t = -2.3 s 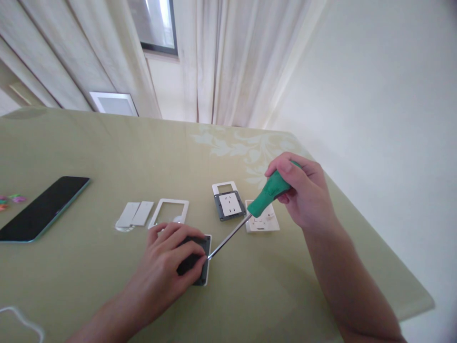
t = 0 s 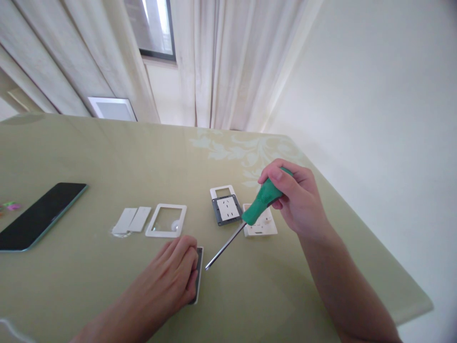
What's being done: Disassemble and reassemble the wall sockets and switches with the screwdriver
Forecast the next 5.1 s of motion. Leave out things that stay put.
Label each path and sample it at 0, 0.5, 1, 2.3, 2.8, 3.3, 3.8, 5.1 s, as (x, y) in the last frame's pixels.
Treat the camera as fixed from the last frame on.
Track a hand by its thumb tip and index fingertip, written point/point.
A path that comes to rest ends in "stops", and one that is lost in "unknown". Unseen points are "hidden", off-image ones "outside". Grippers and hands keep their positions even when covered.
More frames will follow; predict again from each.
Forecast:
green-handled screwdriver: (251, 216) (251, 219) (251, 218) (250, 218) (248, 219) (237, 214) (224, 217) (226, 210)
left hand: (191, 263)/(199, 265) (194, 263)/(200, 264) (196, 265)/(201, 267) (187, 275)/(192, 278) (198, 307)/(213, 260) (173, 224)/(204, 227) (181, 231)/(204, 234) (179, 229)/(202, 233)
right hand: (267, 166)/(262, 185) (267, 167)/(262, 185) (270, 166)/(264, 185) (268, 167)/(262, 185) (265, 167)/(260, 185) (258, 164)/(252, 183) (232, 172)/(233, 190) (239, 168)/(239, 186)

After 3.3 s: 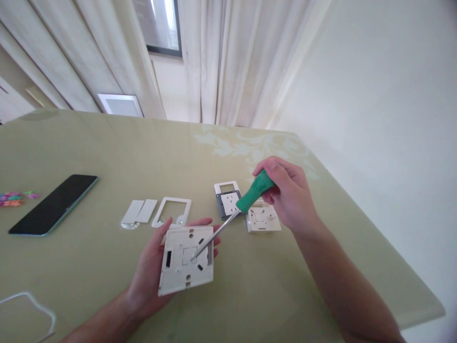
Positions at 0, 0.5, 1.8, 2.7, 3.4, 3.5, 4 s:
green-handled screwdriver: (242, 207) (228, 210) (231, 204) (231, 207) (242, 199) (244, 199) (274, 211)
dark grey switch module in white back box: (187, 258) (188, 268) (188, 264) (184, 271) (192, 259) (193, 265) (195, 267)
left hand: (179, 216)/(208, 220) (187, 223)/(209, 227) (184, 221)/(206, 226) (185, 223)/(195, 235) (209, 276)/(196, 263) (213, 286)/(205, 266) (193, 241)/(196, 258)
right hand: (264, 158)/(257, 177) (238, 166)/(237, 184) (244, 162)/(244, 180) (245, 161)/(244, 180) (258, 154)/(254, 174) (260, 153)/(256, 173) (300, 159)/(288, 180)

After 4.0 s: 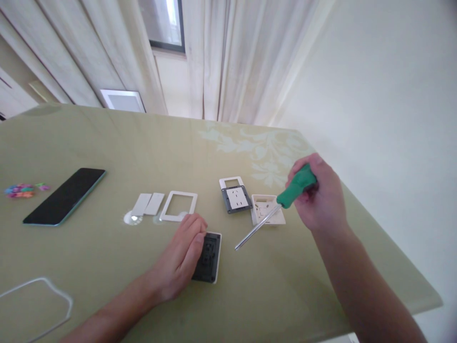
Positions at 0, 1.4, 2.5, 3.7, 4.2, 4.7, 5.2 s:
green-handled screwdriver: (281, 203) (272, 225) (273, 227) (276, 227) (277, 229) (281, 228) (282, 230)
dark grey switch module in white back box: (204, 256) (214, 255) (214, 256) (215, 254) (208, 258) (210, 258) (211, 261)
left hand: (201, 232)/(204, 248) (211, 244)/(218, 249) (215, 247)/(226, 251) (221, 263)/(231, 263) (218, 254)/(219, 262) (213, 247)/(221, 265) (218, 249)/(222, 257)
right hand: (309, 152)/(295, 173) (292, 192)/(287, 205) (294, 192)/(288, 206) (297, 191)/(291, 205) (300, 192)/(293, 206) (305, 192)/(297, 205) (307, 193)/(297, 206)

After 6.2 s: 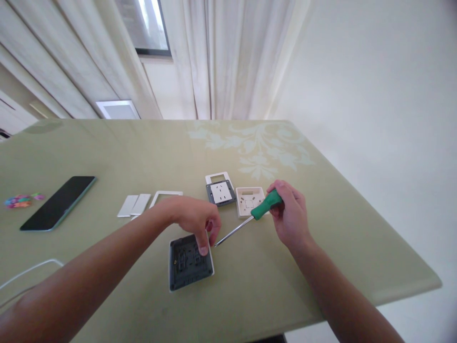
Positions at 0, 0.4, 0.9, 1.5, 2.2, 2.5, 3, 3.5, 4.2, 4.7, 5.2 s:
green-handled screwdriver: (255, 215) (250, 220) (244, 221) (244, 223) (206, 235) (207, 229) (206, 219) (204, 224) (197, 226) (205, 219) (207, 220)
dark grey switch module in white back box: (191, 261) (194, 258) (196, 259) (196, 260) (198, 252) (201, 247) (202, 241) stops
left hand: (206, 259)/(210, 246) (204, 236)/(211, 228) (201, 261)/(213, 230) (201, 262)/(213, 231) (208, 261)/(216, 230) (208, 268)/(218, 228) (209, 260)/(217, 226) stops
right hand: (275, 179)/(270, 193) (272, 185)/(266, 199) (264, 189)/(261, 202) (264, 191)/(261, 203) (203, 243)/(210, 239) (208, 234)/(207, 229) (211, 226)/(203, 207) (216, 223)/(200, 209) (201, 234)/(191, 208) (213, 225)/(201, 205) (209, 227)/(201, 216)

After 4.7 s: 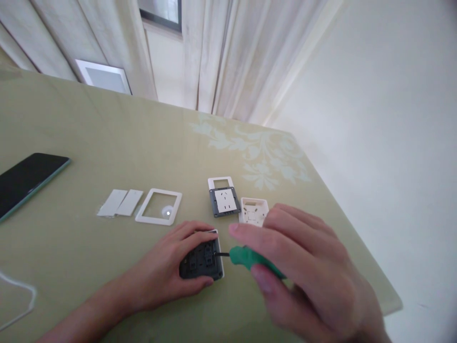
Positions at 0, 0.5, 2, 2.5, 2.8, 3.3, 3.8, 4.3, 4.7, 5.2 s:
green-handled screwdriver: (240, 255) (239, 254) (245, 243) (247, 257) (241, 252) (244, 242) (245, 251) (241, 249) (240, 250) (245, 259)
left hand: (206, 277)/(220, 239) (206, 275)/(220, 240) (205, 274)/(216, 252) (207, 280)/(216, 257) (206, 278)/(215, 259) (204, 275)/(218, 251) (205, 277)/(218, 254) (206, 276)/(218, 251) (206, 291)/(222, 242) (201, 282)/(223, 241)
right hand: (251, 265)/(234, 235) (239, 263)/(232, 249) (278, 258)/(237, 240) (276, 219)/(231, 266) (287, 252)/(235, 243) (276, 220)/(226, 254) (290, 231)/(233, 246) (284, 260)/(230, 255) (244, 264)/(236, 238) (254, 263)/(243, 248)

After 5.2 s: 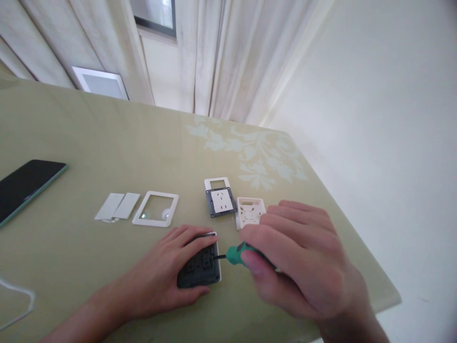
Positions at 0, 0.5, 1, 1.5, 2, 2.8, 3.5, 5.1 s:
green-handled screwdriver: (236, 254) (236, 253) (239, 259) (243, 256) (237, 250) (235, 247) (280, 235) (242, 197)
dark grey switch module in white back box: (199, 260) (199, 259) (199, 259) (198, 259) (198, 259) (197, 260) (182, 249) (176, 236)
left hand: (199, 283)/(220, 241) (199, 282)/(219, 241) (200, 281)/(219, 240) (200, 279)/(218, 240) (199, 280)/(218, 241) (199, 280)/(220, 241) (175, 221)/(197, 210) (171, 216)/(190, 205)
right hand: (244, 258)/(234, 244) (247, 257)/(231, 231) (246, 254)/(237, 236) (239, 257)/(237, 229) (244, 251)/(239, 249) (234, 250)/(226, 232) (302, 200)/(303, 188) (267, 151)/(255, 170)

